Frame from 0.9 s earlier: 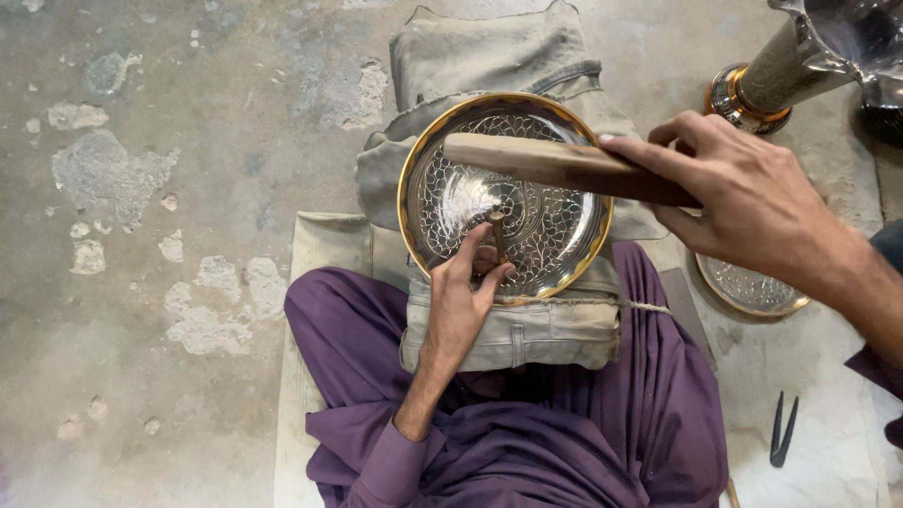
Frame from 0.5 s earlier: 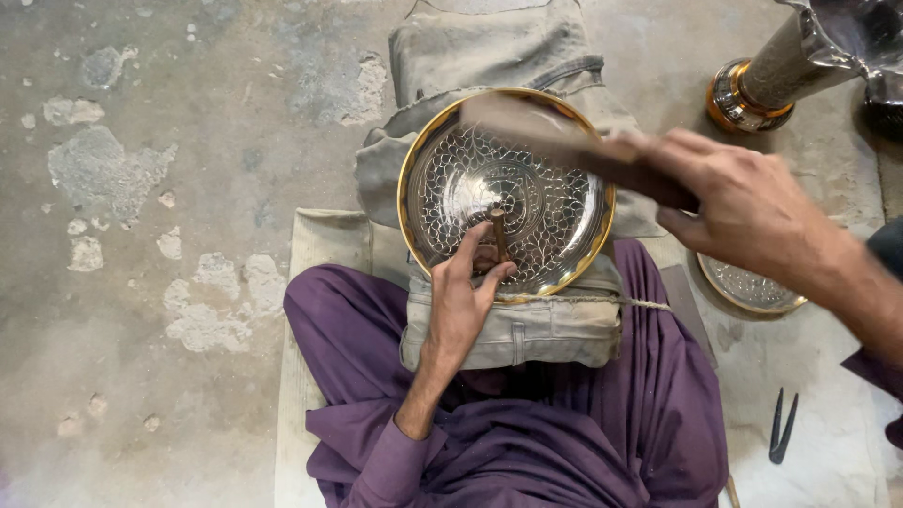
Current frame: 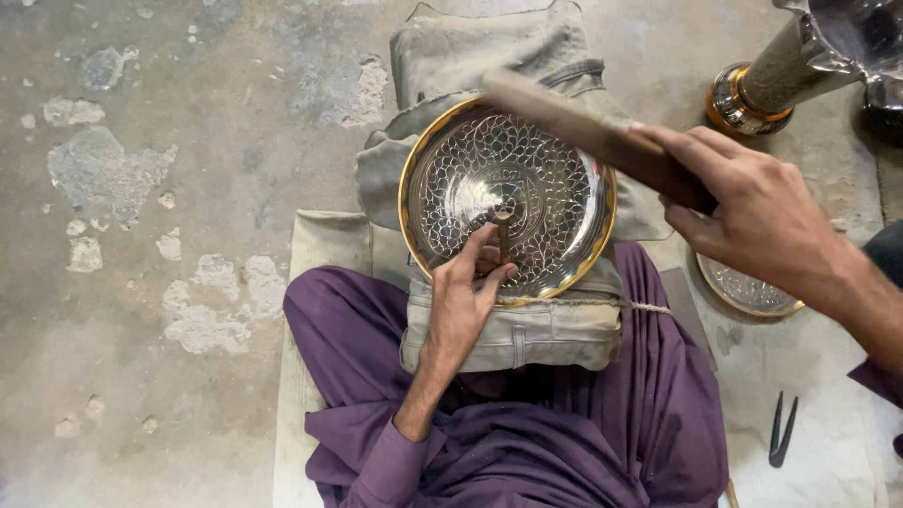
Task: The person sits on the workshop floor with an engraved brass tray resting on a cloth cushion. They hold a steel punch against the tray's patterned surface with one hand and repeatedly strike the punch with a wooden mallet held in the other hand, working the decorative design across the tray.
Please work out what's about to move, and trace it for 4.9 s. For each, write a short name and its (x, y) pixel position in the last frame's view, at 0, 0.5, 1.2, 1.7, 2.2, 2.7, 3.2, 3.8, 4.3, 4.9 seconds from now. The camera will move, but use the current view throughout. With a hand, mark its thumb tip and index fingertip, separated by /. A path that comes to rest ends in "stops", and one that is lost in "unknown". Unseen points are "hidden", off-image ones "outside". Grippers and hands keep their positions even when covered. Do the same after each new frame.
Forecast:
wooden mallet stick: (642, 158) (649, 177) (670, 216) (673, 224) (673, 229) (674, 236) (673, 216) (674, 224) (672, 233) (674, 236)
right hand: (676, 212)/(636, 141) (679, 220)/(636, 158) (686, 243)/(648, 187) (690, 254)/(651, 193) (690, 258)/(656, 194) (689, 258)/(664, 193) (697, 259)/(672, 193) (696, 254)/(673, 190) (687, 259)/(673, 190) (685, 266)/(668, 198)

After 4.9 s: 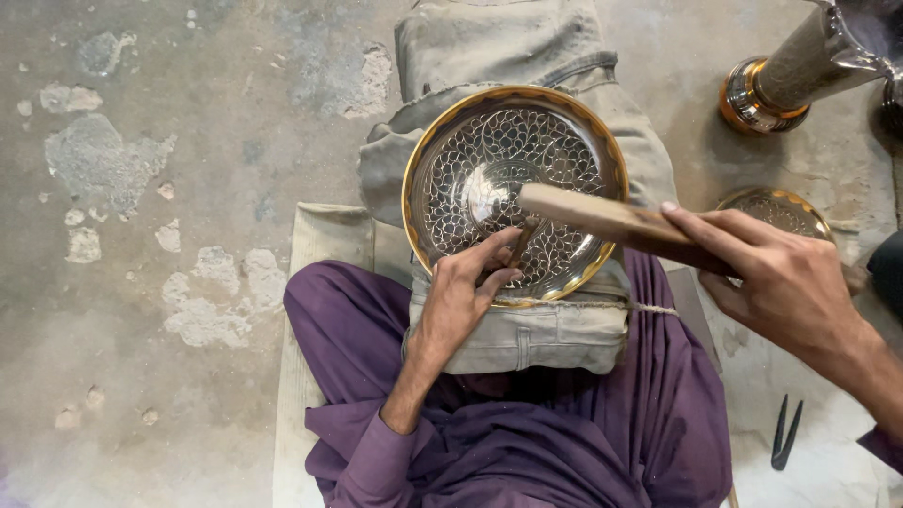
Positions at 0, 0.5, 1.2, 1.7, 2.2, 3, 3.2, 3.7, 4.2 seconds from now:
wooden mallet stick: (683, 240) (681, 252) (675, 274) (763, 293) (684, 207) (671, 195) (693, 200) (675, 194) (681, 196)
steel punch: (523, 243) (525, 246) (529, 251) (506, 233) (498, 236) stops
left hand: (516, 272)/(518, 225) (516, 274)/(520, 228) (512, 275)/(525, 232) (511, 261)/(502, 213) stops
right hand: (693, 271)/(677, 201) (695, 286)/(675, 219) (678, 315)/(673, 250) (659, 314)/(687, 283) (690, 253)/(702, 179) (686, 213)/(643, 166) (701, 212)/(650, 160) (691, 211)/(652, 163) (692, 213)/(651, 166)

